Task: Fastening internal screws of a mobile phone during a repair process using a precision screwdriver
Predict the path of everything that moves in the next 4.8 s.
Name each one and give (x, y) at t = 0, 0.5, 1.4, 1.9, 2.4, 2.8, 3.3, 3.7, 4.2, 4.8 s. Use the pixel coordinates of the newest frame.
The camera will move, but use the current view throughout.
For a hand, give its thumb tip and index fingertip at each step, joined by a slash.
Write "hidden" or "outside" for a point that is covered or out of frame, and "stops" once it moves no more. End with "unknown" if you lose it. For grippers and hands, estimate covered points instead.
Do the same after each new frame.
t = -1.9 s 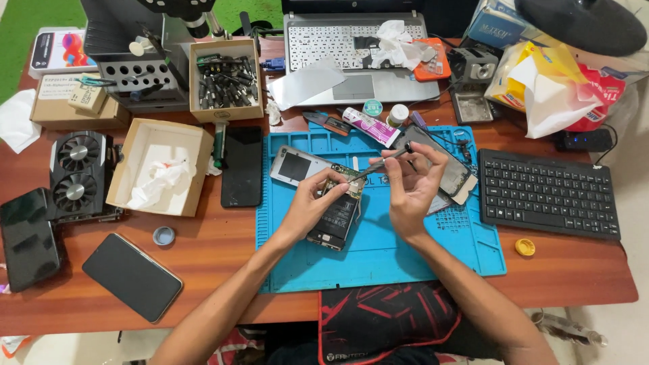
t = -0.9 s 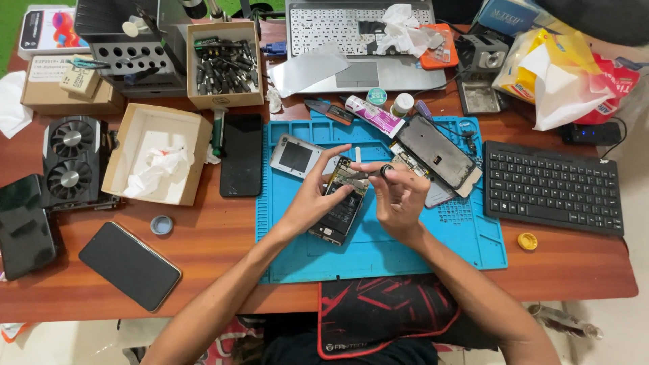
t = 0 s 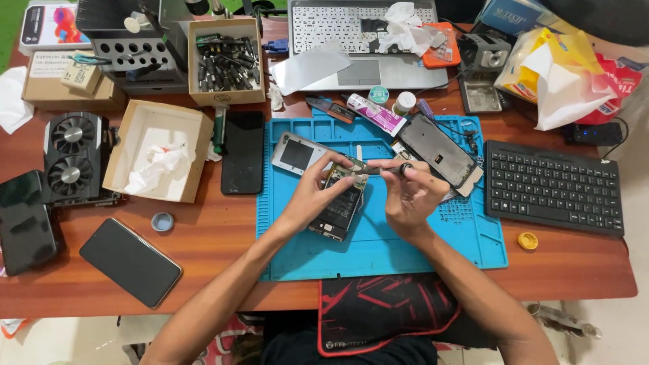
opened smartphone with exposed battery: (340, 199) (338, 195) (338, 194) (338, 195) (339, 199) (342, 200) (341, 201) (344, 203) (345, 201) (327, 182)
silver precision screwdriver: (385, 170) (385, 169) (386, 155) (384, 156) (371, 176) (373, 175) (371, 179) (369, 177) (372, 171) (377, 161)
left hand: (352, 177)/(353, 161) (353, 174)/(355, 169) (351, 175)/(352, 169) (349, 173)/(346, 148) (349, 177)/(344, 134) (350, 179)/(347, 136) (349, 181)/(350, 137) (351, 180)/(354, 137) (351, 182)/(354, 138) (331, 170)/(324, 127)
right hand: (385, 170)/(406, 171) (393, 169)/(413, 167) (398, 154)/(423, 141) (397, 153)/(420, 142) (371, 177)/(389, 174) (371, 177)/(387, 174) (362, 183)/(385, 179) (361, 177)/(375, 177) (368, 173)/(382, 169) (374, 161)/(383, 153)

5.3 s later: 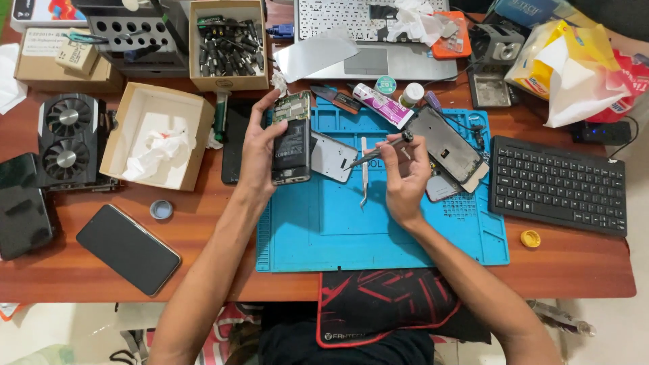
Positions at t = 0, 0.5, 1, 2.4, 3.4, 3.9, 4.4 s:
opened smartphone with exposed battery: (291, 138) (266, 128) (260, 124) (288, 137) (287, 137) (287, 138) (294, 142)
silver precision screwdriver: (377, 151) (375, 147) (358, 158) (375, 149) (359, 156) (360, 160) (371, 151)
left hand: (287, 122)/(276, 88) (260, 115)/(250, 83) (251, 111)/(243, 82) (282, 122)/(282, 94) (279, 124)/(286, 104) (279, 124)/(286, 105) (292, 127)/(303, 115)
right hand: (385, 146)/(389, 140) (381, 144)/(385, 142) (359, 161)/(363, 155) (380, 145)/(385, 142) (362, 155)/(358, 147) (362, 160)/(360, 152) (384, 144)/(380, 140)

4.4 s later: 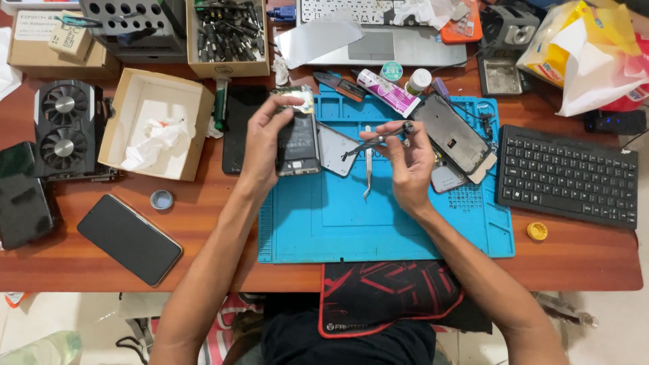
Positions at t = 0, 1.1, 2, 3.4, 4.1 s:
opened smartphone with exposed battery: (296, 131) (325, 156) (321, 153) (311, 147) (327, 158)
silver precision screwdriver: (376, 141) (386, 125) (389, 125) (364, 130) (397, 129)
left hand: (294, 116)/(305, 103) (347, 147)/(343, 140) (339, 134)/(340, 133) (328, 127)/(328, 128) (347, 142)/(348, 141)
right hand: (389, 134)/(385, 129) (404, 122)/(407, 110) (411, 117)/(412, 109) (361, 133)/(355, 123) (384, 132)/(384, 122)

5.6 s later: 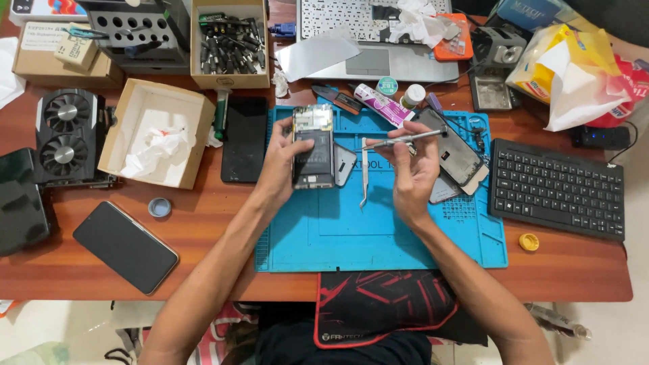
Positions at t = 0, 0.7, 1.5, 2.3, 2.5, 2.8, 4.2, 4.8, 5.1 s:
opened smartphone with exposed battery: (313, 147) (324, 132) (342, 147) (343, 149) (344, 150) (340, 146) (310, 124) (281, 115) (305, 130)
silver precision screwdriver: (404, 139) (377, 175) (368, 183) (369, 181) (371, 188) (370, 185) (398, 153) (371, 147) (391, 143)
left hand: (318, 146)/(301, 119) (309, 166)/(303, 97) (319, 187)/(325, 112) (318, 190)/(330, 117) (317, 190)/(328, 117) (316, 187)/(324, 115) (306, 146)/(285, 91) (284, 118)/(233, 74) (324, 136)/(327, 114)
right hand: (400, 142)/(409, 123) (368, 181)/(415, 172) (357, 188)/(394, 183) (363, 184)/(379, 180) (364, 189)/(385, 188) (363, 187)/(383, 187) (389, 156)/(392, 147) (374, 147)/(374, 136) (395, 145)/(400, 132)

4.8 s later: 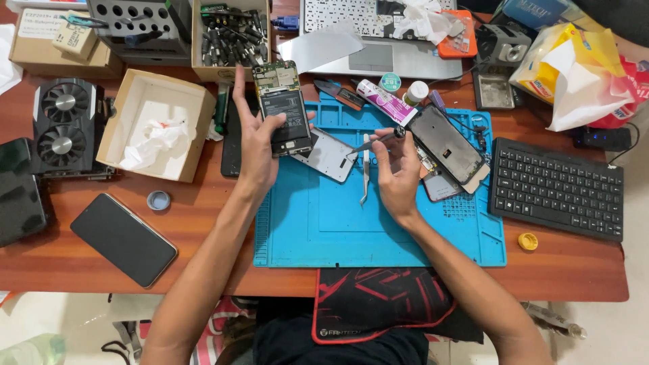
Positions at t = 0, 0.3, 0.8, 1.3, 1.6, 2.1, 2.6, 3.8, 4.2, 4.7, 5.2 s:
opened smartphone with exposed battery: (283, 108) (307, 125) (330, 141) (329, 142) (330, 142) (334, 146) (331, 144) (327, 134) (328, 134) (306, 116) (274, 105)
silver precision screwdriver: (373, 143) (393, 139) (391, 139) (390, 141) (389, 140) (391, 146) (393, 144) (359, 175) (362, 174) (371, 154) (367, 147)
left hand: (286, 112)/(235, 66) (326, 130)/(330, 109) (346, 151)/(346, 145) (344, 147)/(343, 149) (344, 145)/(344, 148) (348, 150)/(347, 154) (327, 127)/(324, 100) (305, 119)/(317, 102) (307, 120)/(317, 102) (290, 107)/(285, 86) (257, 94)/(244, 78)
right hand: (377, 143)/(377, 132) (398, 141)/(403, 128) (399, 140)/(405, 128) (399, 142)/(405, 130) (398, 142)/(403, 131) (392, 145)/(398, 140) (396, 146)/(401, 136) (361, 179)/(377, 175) (362, 182)/(378, 174) (374, 157)/(387, 139) (374, 145)/(375, 136)

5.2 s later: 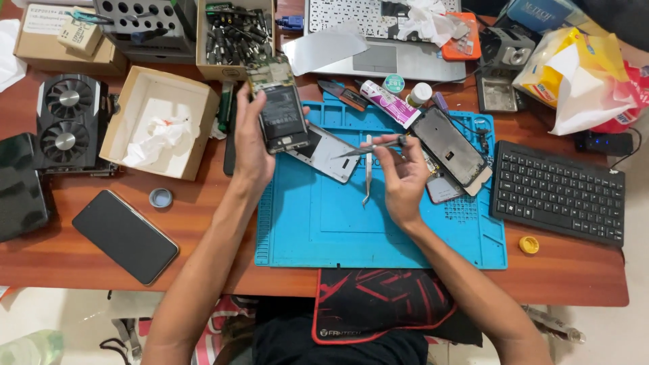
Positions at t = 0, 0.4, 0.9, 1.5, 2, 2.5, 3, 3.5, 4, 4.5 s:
opened smartphone with exposed battery: (278, 104) (323, 135) (326, 139) (328, 140) (333, 144) (329, 140) stops
silver precision screwdriver: (370, 148) (392, 143) (389, 143) (392, 142) (395, 144) (374, 176) (370, 177) (366, 178) stops
left hand: (262, 93)/(249, 77) (345, 141)/(346, 132) (348, 149)/(344, 141) (346, 148)/(345, 144) (353, 151)/(353, 143) (298, 111)/(325, 106) (299, 114)/(328, 108) (325, 127)/(324, 107) (336, 150)/(318, 105) (342, 150)/(321, 104)
right hand: (377, 146)/(379, 138) (405, 144)/(410, 137) (403, 144)/(409, 137) (405, 142)/(411, 135) (406, 142)/(415, 136) (372, 181)/(395, 180) (370, 183)/(389, 184) (364, 183)/(382, 179) (367, 174)/(379, 174) (359, 180)/(376, 177)

